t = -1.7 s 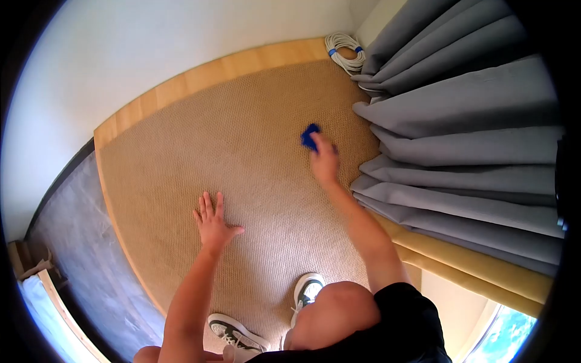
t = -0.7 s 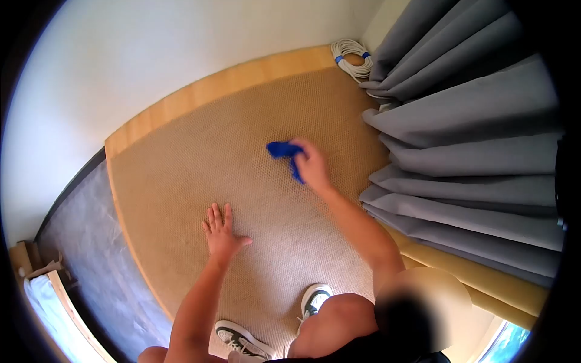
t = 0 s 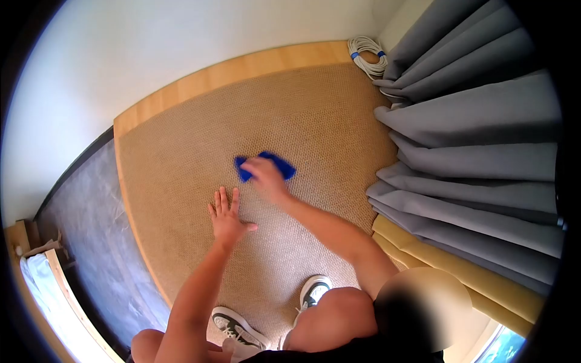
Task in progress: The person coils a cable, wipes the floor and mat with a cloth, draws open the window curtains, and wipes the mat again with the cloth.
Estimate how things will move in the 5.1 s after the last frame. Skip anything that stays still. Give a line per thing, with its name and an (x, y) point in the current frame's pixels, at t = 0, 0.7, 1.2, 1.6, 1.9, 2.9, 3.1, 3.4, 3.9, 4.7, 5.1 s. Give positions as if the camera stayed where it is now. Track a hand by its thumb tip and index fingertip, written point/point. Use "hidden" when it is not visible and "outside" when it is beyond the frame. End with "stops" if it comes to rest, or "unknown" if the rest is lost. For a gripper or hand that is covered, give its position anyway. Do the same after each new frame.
blue cleaning cloth: (267, 164) (259, 165) (289, 160) (273, 147) (179, 180) (146, 190) (168, 177) (143, 196) (170, 199) hidden hidden
right hand: (253, 174)/(245, 165) (243, 174)/(238, 161) (295, 168)/(298, 144) (275, 157)/(283, 139) (180, 194)/(174, 177) (143, 205)/(137, 191) (167, 189)/(162, 174) (138, 215)/(130, 204) (162, 211)/(164, 196) unknown

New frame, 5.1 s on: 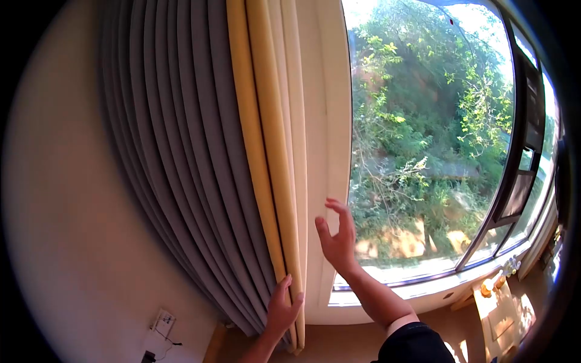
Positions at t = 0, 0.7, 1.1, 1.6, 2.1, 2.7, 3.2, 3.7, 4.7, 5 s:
grey curtain with yellow border: (213, 163) (206, 115) (201, 120) (210, 131) (241, 118) (331, 156) (392, 199) (400, 168) (407, 110) (420, 101)
white sheer curtain: (292, 154) (288, 71) (329, 101) (424, 97) (459, 99) (491, 151) (523, 208) (528, 177) (528, 122) (533, 121)
left hand: (303, 297)/(289, 278) (296, 252)/(286, 235) (311, 247)/(310, 247) (398, 224)/(394, 234) (428, 204)/(422, 204) (482, 194)/(480, 196) (511, 194)/(510, 190) unknown
right hand: (317, 219)/(327, 204) (294, 159)/(308, 133) (385, 143)/(391, 127) (489, 143)/(492, 132) (523, 151)/(525, 143) (529, 154)/(531, 147) (533, 161)/(538, 153) unknown

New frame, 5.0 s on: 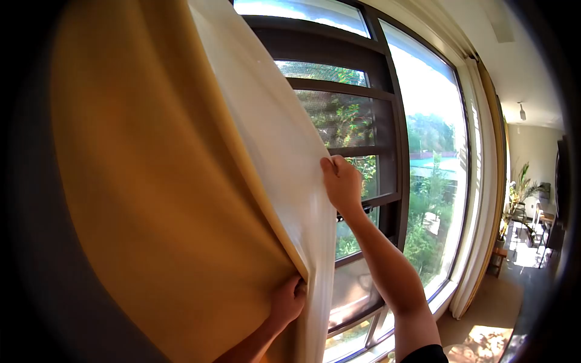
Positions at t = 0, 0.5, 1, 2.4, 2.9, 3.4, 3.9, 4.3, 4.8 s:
grey curtain with yellow border: (136, 200) (170, 159) (193, 156) (170, 260) (228, 218) (182, 217) (178, 213) (183, 328) (183, 328)
white sheer curtain: (286, 150) (359, 128) (399, 139) (360, 248) (360, 248) (360, 248) (360, 248) (360, 248) hidden
left hand: (301, 287)/(302, 277) (362, 267)/(364, 257) (388, 263)/(391, 254) (323, 169)/(319, 151) (406, 153)/(411, 138) (338, 181)/(338, 160) (307, 203)/(300, 182) (333, 267)/(325, 248) outside/(299, 361)
right hand: (324, 160)/(327, 169) (396, 160)/(397, 167) (430, 163)/(430, 171) (320, 101)/(320, 74) (401, 88)/(401, 71) (333, 83)/(319, 86) (362, 98)/(375, 88) (379, 166)/(386, 151) (280, 351)/(275, 338)

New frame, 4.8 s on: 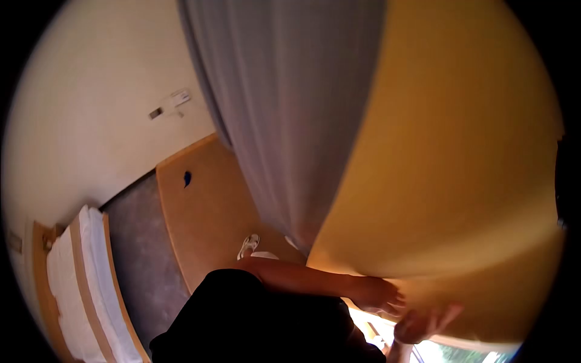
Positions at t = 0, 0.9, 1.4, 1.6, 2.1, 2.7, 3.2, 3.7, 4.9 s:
blue cleaning cloth: (187, 179) (187, 179) (187, 179) (187, 179) (187, 179) (195, 170) (201, 175) (200, 173) (227, 159)
left hand: (381, 313)/(396, 312) (163, 188)/(165, 187) (168, 171)/(169, 172) (176, 172)/(177, 172) (184, 179)/(181, 177) (190, 168)/(192, 170) (198, 172)/(201, 172) (197, 170)/(200, 171) (204, 185)/(199, 178)
right hand: (415, 311)/(435, 306) (223, 166)/(228, 165) (204, 163)/(207, 163) (194, 165)/(197, 165) (187, 175)/(189, 171) (192, 165)/(193, 169) (201, 174)/(203, 174) (199, 170)/(200, 171) (224, 161)/(228, 158)

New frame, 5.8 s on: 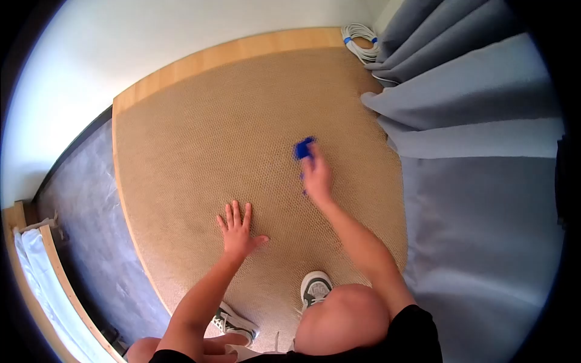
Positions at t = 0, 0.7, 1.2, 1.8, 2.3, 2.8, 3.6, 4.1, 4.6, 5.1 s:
blue cleaning cloth: (305, 151) (239, 168) (308, 138) (235, 169) (165, 191) (170, 178) (145, 190) (146, 172) (137, 226) (366, 183)
right hand: (304, 160)/(311, 147) (233, 169)/(237, 156) (298, 144)/(308, 134) (229, 163)/(241, 153) (168, 199)/(166, 185) (174, 191)/(171, 173) (141, 199)/(135, 189) (143, 184)/(142, 172) (135, 223)/(138, 217) (363, 180)/(373, 177)

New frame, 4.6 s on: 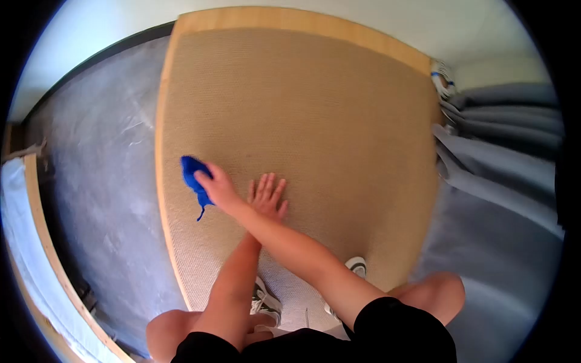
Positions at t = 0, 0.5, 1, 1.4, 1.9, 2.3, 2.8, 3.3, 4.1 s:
blue cleaning cloth: (196, 180) (426, 193) (412, 182) (354, 166) (391, 184) (375, 174) (382, 165) (298, 162) (249, 172)
left hand: (285, 202)/(280, 180) (317, 203)/(319, 183) (341, 223)/(345, 204) (338, 224)/(340, 204) (337, 223)/(343, 203) (338, 225)/(343, 204) (314, 219)/(318, 200) (309, 228)/(311, 206) (253, 238)/(257, 217)
right hand: (197, 175)/(197, 168) (426, 191)/(429, 190) (403, 190)/(412, 183) (358, 178)/(364, 167) (383, 189)/(391, 182) (378, 176)/(378, 172) (378, 174)/(390, 162) (291, 174)/(294, 158) (247, 185)/(246, 171)

